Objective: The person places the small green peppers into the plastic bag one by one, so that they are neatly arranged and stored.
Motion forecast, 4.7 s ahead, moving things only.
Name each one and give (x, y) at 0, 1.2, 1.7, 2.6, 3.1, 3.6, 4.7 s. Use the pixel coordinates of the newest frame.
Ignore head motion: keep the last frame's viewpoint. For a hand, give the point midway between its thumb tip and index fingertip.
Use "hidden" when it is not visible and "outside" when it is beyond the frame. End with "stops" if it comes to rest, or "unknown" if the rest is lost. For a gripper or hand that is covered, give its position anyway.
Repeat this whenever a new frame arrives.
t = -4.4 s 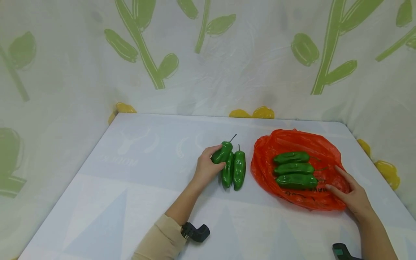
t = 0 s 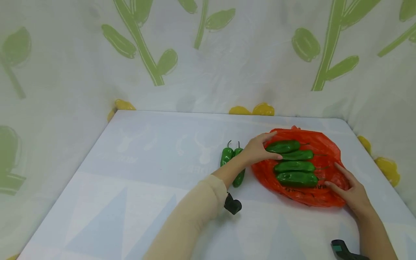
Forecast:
small green pepper: (226, 160) (226, 160) (226, 160) (226, 165) (224, 157) (223, 156) (238, 145)
left hand: (280, 144) (238, 143) (227, 150) (227, 157) (224, 157) (223, 155) (239, 144)

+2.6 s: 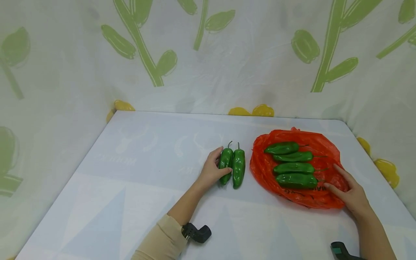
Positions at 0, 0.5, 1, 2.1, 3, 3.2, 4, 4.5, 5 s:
small green pepper: (226, 166) (223, 158) (223, 157) (238, 146) (269, 147) (275, 148) (295, 155) (295, 154) (291, 153)
left hand: (226, 158) (223, 158) (223, 156) (238, 145) (269, 146) (275, 147) (295, 155) (294, 154) (291, 152)

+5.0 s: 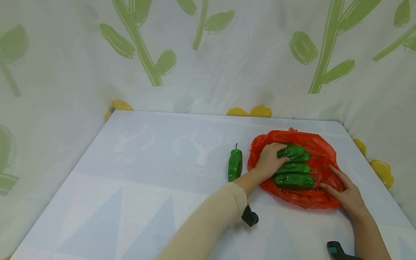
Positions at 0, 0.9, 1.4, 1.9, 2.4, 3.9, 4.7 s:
small green pepper: (235, 167) (235, 167) (235, 167) (235, 167) (235, 167) (239, 159) (265, 152)
left hand: (288, 152) (278, 148) (270, 150) (252, 148) (241, 153) (241, 157) (267, 152)

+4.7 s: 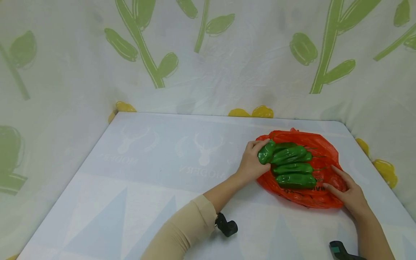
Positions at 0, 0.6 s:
small green pepper: (266, 152) (291, 160)
left hand: (269, 152) (290, 161)

